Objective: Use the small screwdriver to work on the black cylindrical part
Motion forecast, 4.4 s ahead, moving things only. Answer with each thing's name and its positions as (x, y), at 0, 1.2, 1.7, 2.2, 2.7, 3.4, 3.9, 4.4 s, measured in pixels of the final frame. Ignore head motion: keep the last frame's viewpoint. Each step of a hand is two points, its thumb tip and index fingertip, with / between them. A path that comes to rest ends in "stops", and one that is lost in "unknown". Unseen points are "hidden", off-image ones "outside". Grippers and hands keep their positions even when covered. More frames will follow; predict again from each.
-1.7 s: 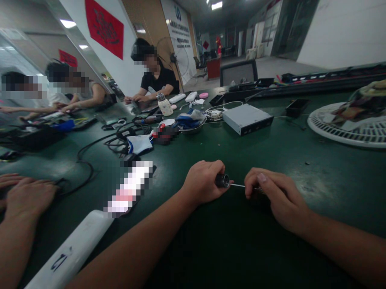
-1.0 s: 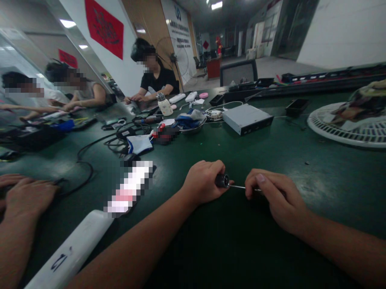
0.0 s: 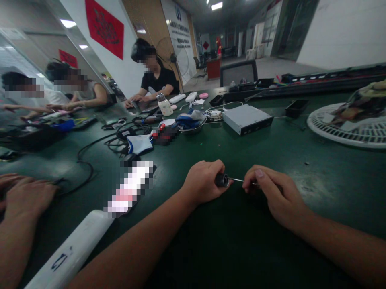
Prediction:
small screwdriver with amber handle: (255, 184) (254, 183) (256, 184) (257, 187) (267, 169) (262, 172) (261, 171) (256, 173)
black cylindrical part: (221, 180) (220, 177) (220, 177) (221, 179) (220, 174) (222, 171) (229, 186) (230, 189)
left hand: (230, 183)/(221, 176) (223, 176)/(219, 174) (220, 174)/(220, 173) (221, 174)/(222, 174) (227, 176)/(220, 170) (230, 178)/(223, 170) (235, 191)/(234, 183) (237, 196)/(234, 185)
right hand: (254, 171)/(246, 190) (253, 172)/(245, 189) (253, 170)/(247, 189) (254, 172)/(250, 194) (255, 165)/(251, 176) (240, 183)/(255, 180) (240, 185)/(256, 180) (237, 186)/(247, 178)

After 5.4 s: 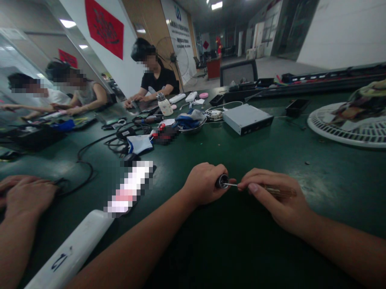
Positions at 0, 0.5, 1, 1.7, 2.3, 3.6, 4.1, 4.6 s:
right hand: (249, 186)/(238, 190) (248, 185)/(240, 194) (250, 183)/(244, 191) (248, 187)/(245, 197) (247, 184)/(244, 195) (244, 191)/(241, 200) (245, 188)/(243, 199) (245, 184)/(243, 193)

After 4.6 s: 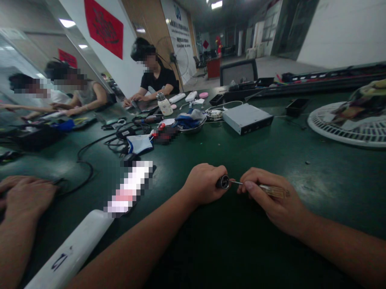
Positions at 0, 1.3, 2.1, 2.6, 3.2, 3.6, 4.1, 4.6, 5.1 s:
small screwdriver with amber handle: (262, 188) (264, 190) (263, 191) (260, 188) (265, 173) (250, 178) (260, 175) (264, 177) (267, 176)
black cylindrical part: (223, 182) (222, 182) (222, 182) (223, 184) (220, 177) (221, 176) (223, 180) (229, 183) (231, 184)
small round metal insert: hidden hidden hidden hidden (250, 189) (235, 185) (236, 182) (238, 182) hidden
left hand: (230, 184)/(223, 180) (232, 184)/(223, 180) (231, 183)/(222, 181) (228, 184)/(222, 181) (229, 179)/(221, 174) (231, 178)/(221, 172) (226, 183)/(223, 170) (232, 190)/(232, 179) (236, 192)/(233, 180)
right hand: (245, 185)/(242, 194) (246, 186)/(245, 198) (246, 188)/(243, 199) (243, 183)/(243, 196) (248, 173)/(245, 177) (240, 193)/(240, 187) (239, 186)/(252, 184) (243, 187)/(257, 186) (243, 184)/(260, 183)

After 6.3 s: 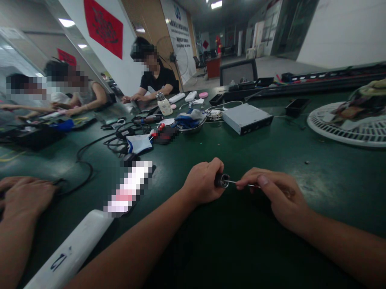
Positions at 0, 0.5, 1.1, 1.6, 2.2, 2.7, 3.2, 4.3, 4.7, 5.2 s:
right hand: (256, 176)/(237, 187) (255, 179)/(240, 193) (256, 174)/(244, 189) (255, 176)/(244, 192) (254, 181)/(245, 199) (255, 179)/(249, 198) (255, 175)/(248, 193) (255, 179)/(249, 199) (255, 177)/(248, 196) (255, 178)/(246, 195)

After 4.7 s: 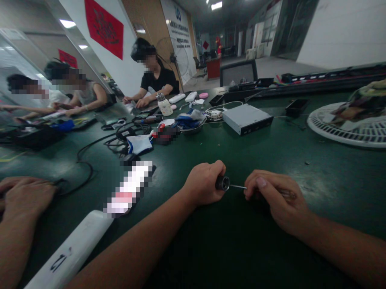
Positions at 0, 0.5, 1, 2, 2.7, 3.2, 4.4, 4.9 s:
right hand: (255, 179)/(248, 198) (255, 180)/(246, 197) (253, 186)/(247, 203) (256, 179)/(249, 195) (255, 180)/(250, 197) (254, 183)/(250, 201) (249, 182)/(247, 198) (256, 175)/(253, 191)

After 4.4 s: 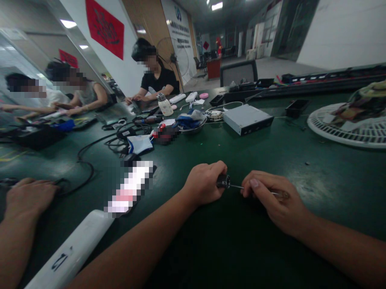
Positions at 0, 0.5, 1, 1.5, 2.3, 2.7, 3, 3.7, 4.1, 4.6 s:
small screwdriver with amber handle: (262, 191) (264, 185) (245, 189) (263, 172) (259, 171) (260, 179) (259, 182) (262, 183) (263, 188) (263, 185)
black cylindrical part: (223, 181) (220, 179) (219, 165) (227, 178) (229, 178) (218, 173) (221, 175) (222, 179) stops
small round metal insert: hidden (232, 198) (232, 196) (238, 177) hidden hidden hidden hidden hidden hidden
left hand: (220, 183)/(223, 176) (219, 180)/(222, 174) (224, 168)/(219, 162) (229, 188)/(234, 175) (234, 187)/(233, 173) (223, 178)/(222, 165) (223, 180)/(223, 168) (222, 184)/(225, 174) stops
right hand: (248, 182)/(246, 198) (255, 175)/(252, 192) (239, 202)/(238, 202) (243, 180)/(254, 180) (245, 173)/(242, 172) (260, 167)/(244, 175) (256, 169)/(245, 181) (257, 167)/(251, 186) (257, 170)/(252, 192) (260, 168)/(252, 188)

